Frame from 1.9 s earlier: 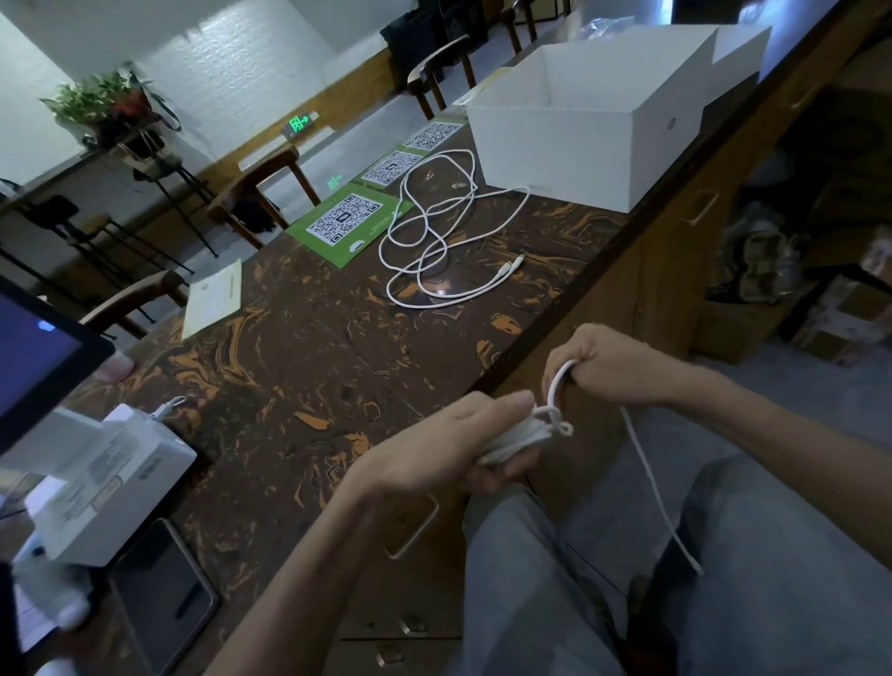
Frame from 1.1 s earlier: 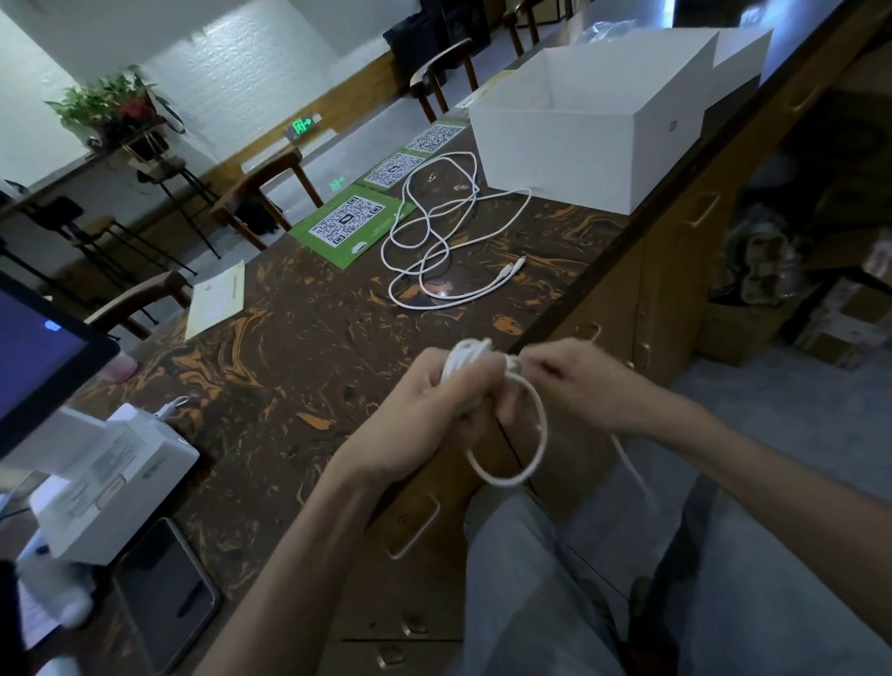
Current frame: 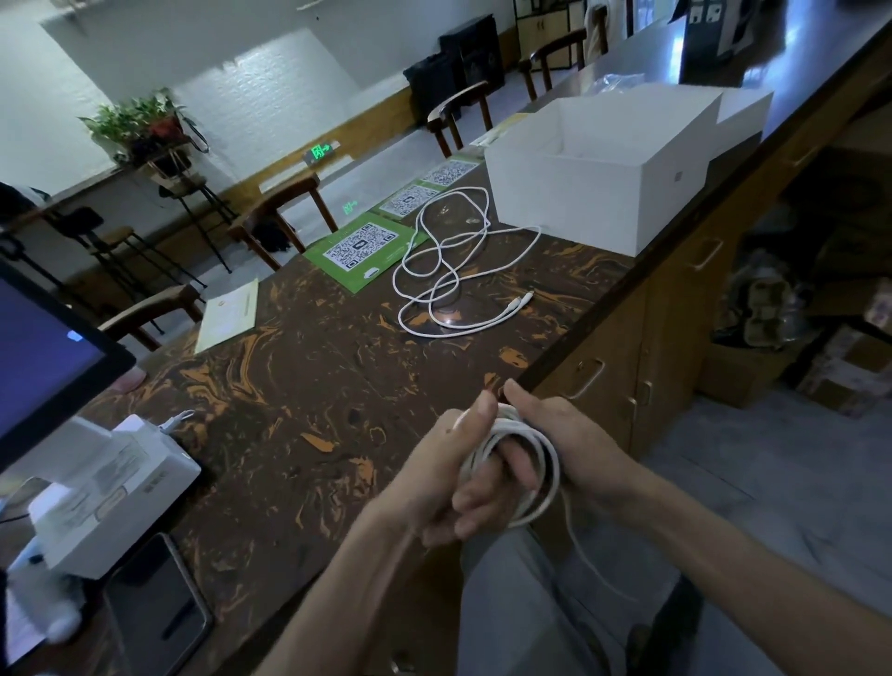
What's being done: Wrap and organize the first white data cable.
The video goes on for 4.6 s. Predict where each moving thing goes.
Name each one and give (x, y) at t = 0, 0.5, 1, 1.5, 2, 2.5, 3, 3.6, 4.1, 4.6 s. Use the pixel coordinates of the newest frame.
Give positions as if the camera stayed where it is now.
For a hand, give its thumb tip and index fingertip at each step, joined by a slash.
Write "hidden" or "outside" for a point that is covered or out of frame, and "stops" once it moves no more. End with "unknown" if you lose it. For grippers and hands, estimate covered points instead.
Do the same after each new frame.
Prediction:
white data cable: (513, 446) (437, 407) (512, 525) (473, 463) (494, 496) (463, 485) (549, 605) (481, 538) (502, 559) (381, 472)
left hand: (506, 399)/(541, 476) (455, 387)/(491, 401) (502, 462)/(509, 564) (409, 399)/(487, 467) (490, 473)/(501, 486) (439, 479)/(454, 491) (534, 573)/(533, 571) (454, 536)/(461, 534) (500, 542)/(491, 531) (375, 484)/(368, 447)
right hand: (504, 384)/(511, 459) (468, 454)/(471, 492) (504, 447)/(548, 479) (505, 420)/(471, 477) (491, 434)/(513, 495) (505, 534)/(508, 557) (489, 532)/(554, 545) (526, 574)/(537, 616) (496, 546)/(497, 562) (376, 447)/(370, 443)

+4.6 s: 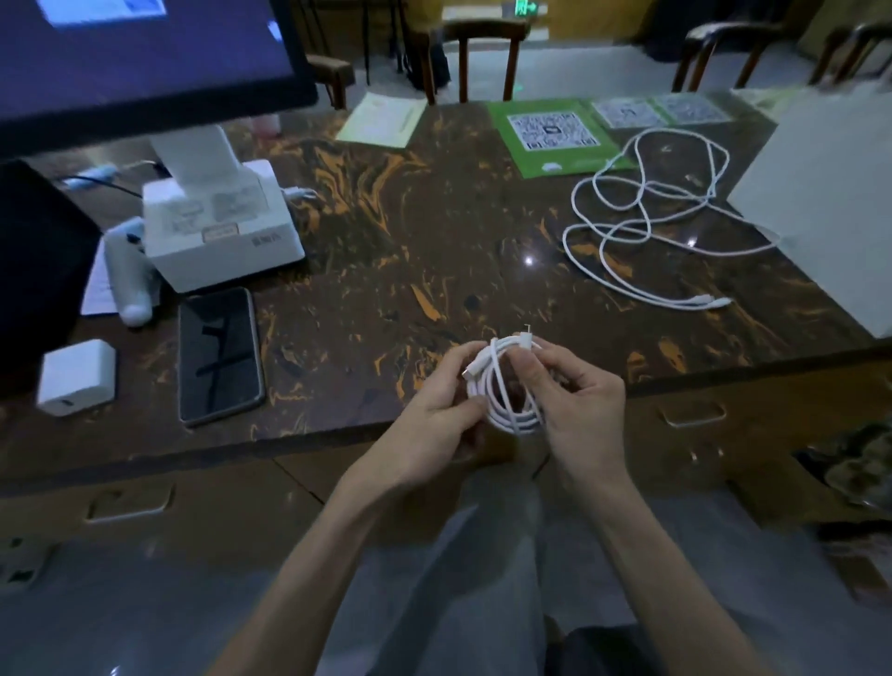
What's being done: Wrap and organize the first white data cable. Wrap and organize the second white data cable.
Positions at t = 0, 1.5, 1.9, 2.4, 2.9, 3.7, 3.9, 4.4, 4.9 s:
white data cable: (505, 383) (465, 346) (465, 345) (459, 347) (459, 347) (458, 351) (464, 342) (397, 262) (355, 222)
left hand: (495, 392)/(502, 351) (448, 311)/(450, 311) (451, 307)/(454, 312) (446, 302)/(462, 306) (442, 309)/(457, 316) (429, 312)/(421, 336) (457, 346)/(442, 346) (385, 268)/(383, 253) (365, 243)/(349, 228)
right hand: (515, 357)/(509, 348) (459, 330)/(469, 341) (467, 322)/(467, 328) (467, 325)/(477, 338) (470, 323)/(469, 302) (460, 313)/(458, 308) (467, 305)/(480, 289) (420, 252)/(428, 233) (432, 289)/(428, 286)

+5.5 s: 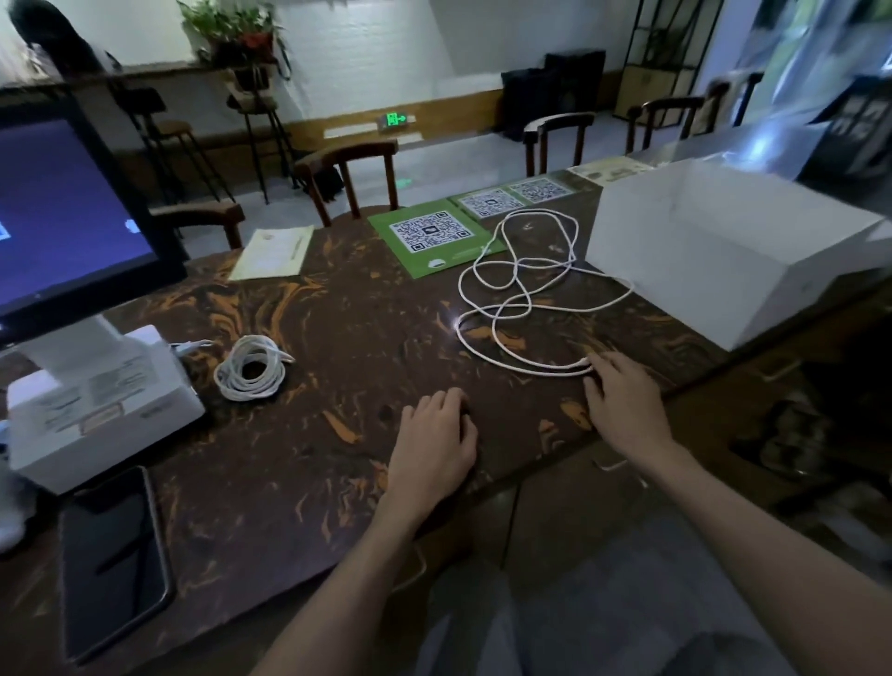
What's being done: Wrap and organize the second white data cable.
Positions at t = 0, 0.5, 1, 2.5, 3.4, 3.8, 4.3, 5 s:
white data cable: (527, 294) (527, 297) (553, 321) (584, 293) (624, 359) (609, 380) (606, 394) (538, 560)
left hand: (469, 414)/(467, 409) (461, 406)/(478, 417) (607, 547)/(620, 586) (637, 478)/(642, 537) outside (563, 568)/(615, 559) (607, 662)/outside (554, 599)/(511, 673)
right hand: (590, 378)/(591, 357) (468, 518)/(467, 529) (582, 550)/(560, 566) (689, 444)/(666, 433) (603, 616)/(596, 593) outside outside (594, 649)/(573, 673)

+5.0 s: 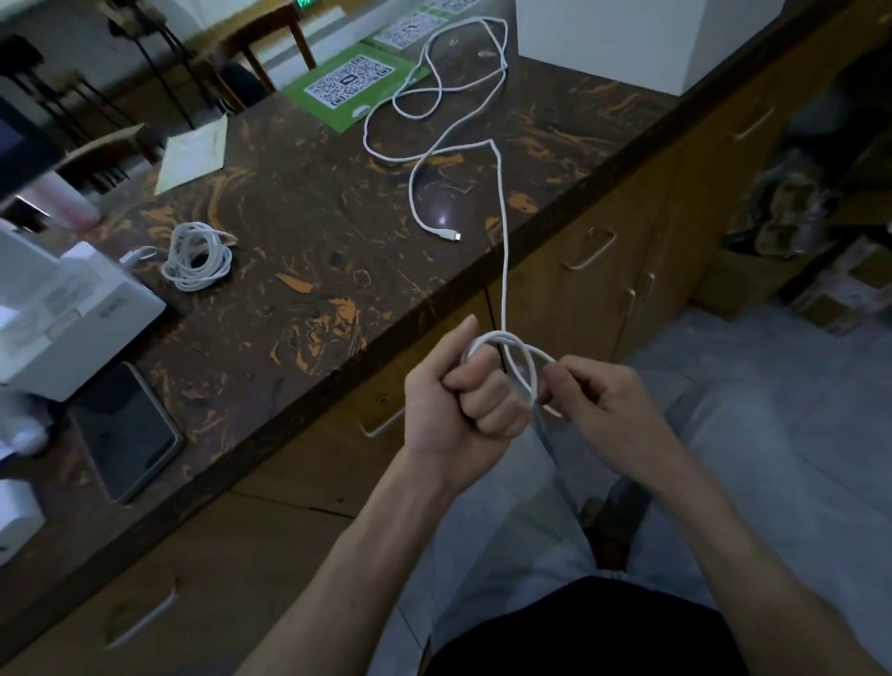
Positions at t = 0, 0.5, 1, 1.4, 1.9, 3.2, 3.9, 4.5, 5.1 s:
white data cable: (505, 339) (480, 284) (462, 337) (477, 402) (525, 467) (424, 303) (472, 357) (568, 454) (455, 353)
left hand: (490, 325)/(458, 387) (407, 298)/(420, 314) (495, 371)/(501, 366) (543, 434)/(480, 461) (549, 452)/(504, 487) (469, 283)/(506, 307) (547, 390)/(504, 428) (579, 486)/(503, 521) (436, 334)/(398, 395)
right hand: (544, 367)/(537, 401) (530, 398)/(533, 434) (541, 395)/(559, 418) (549, 404)/(567, 429) (588, 349)/(617, 401) (575, 351)/(586, 401) (549, 373)/(573, 439) (611, 330)/(616, 399) (574, 349)/(569, 417)

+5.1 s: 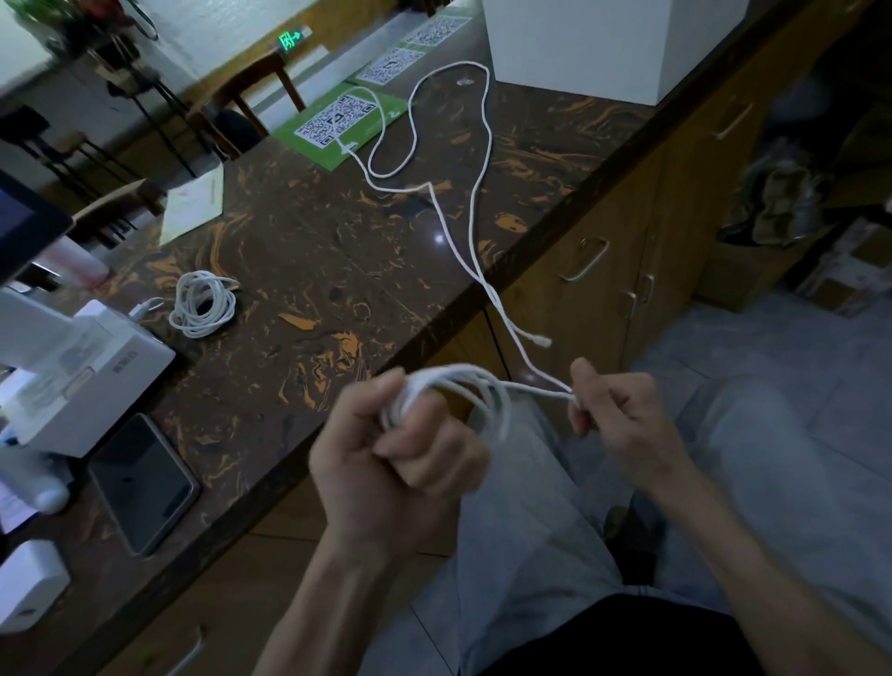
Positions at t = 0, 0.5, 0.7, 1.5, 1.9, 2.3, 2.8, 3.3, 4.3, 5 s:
white data cable: (453, 383) (428, 331) (456, 345) (437, 398) (440, 410) (436, 424) (369, 355) (460, 471) (345, 327) (397, 345)
left hand: (429, 372)/(398, 435) (464, 331)/(495, 352) (515, 355)/(528, 382) (469, 391)/(429, 462) (475, 403)/(416, 460) (467, 416)/(428, 471) (390, 326)/(392, 402) (494, 467)/(430, 512) (301, 295)/(373, 335) (456, 368)/(435, 392)
right hand: (572, 367)/(575, 434) (508, 393)/(550, 453) (497, 409)/(540, 468) (495, 334)/(497, 355) (431, 333)/(455, 362) (515, 246)/(509, 260) (492, 378)/(495, 404) (518, 301)/(534, 371) (456, 387)/(452, 405) (449, 431)/(436, 415)

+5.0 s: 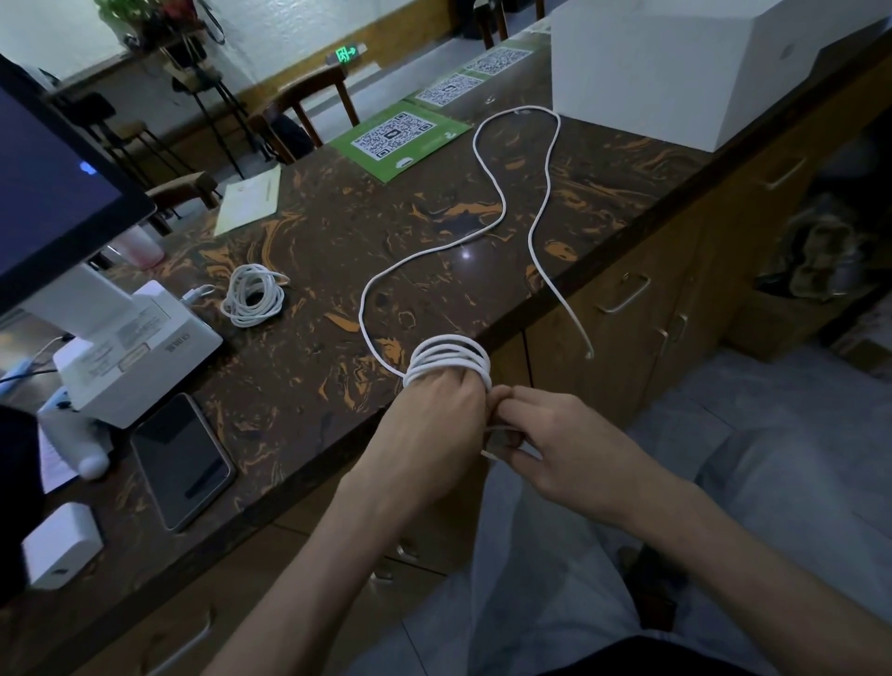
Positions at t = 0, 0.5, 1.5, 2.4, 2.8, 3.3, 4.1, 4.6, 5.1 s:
white data cable: (447, 357) (457, 402) (448, 378) (463, 388) (469, 430) (440, 303) (481, 403) (474, 350) (443, 345)
left hand: (504, 386)/(478, 406) (522, 431)/(460, 447) (445, 344)/(419, 420) (475, 358)/(438, 415) (492, 399)/(447, 461) (417, 253)/(469, 307) (488, 322)/(477, 383) (444, 294)/(474, 350) (496, 361)/(439, 406)
right hand: (489, 446)/(478, 429) (529, 389)/(580, 416) (505, 393)/(494, 385) (534, 363)/(503, 346) (536, 363)/(507, 338) (487, 407)/(471, 423) (531, 356)/(512, 356) (465, 403)/(468, 430) (534, 359)/(522, 372)

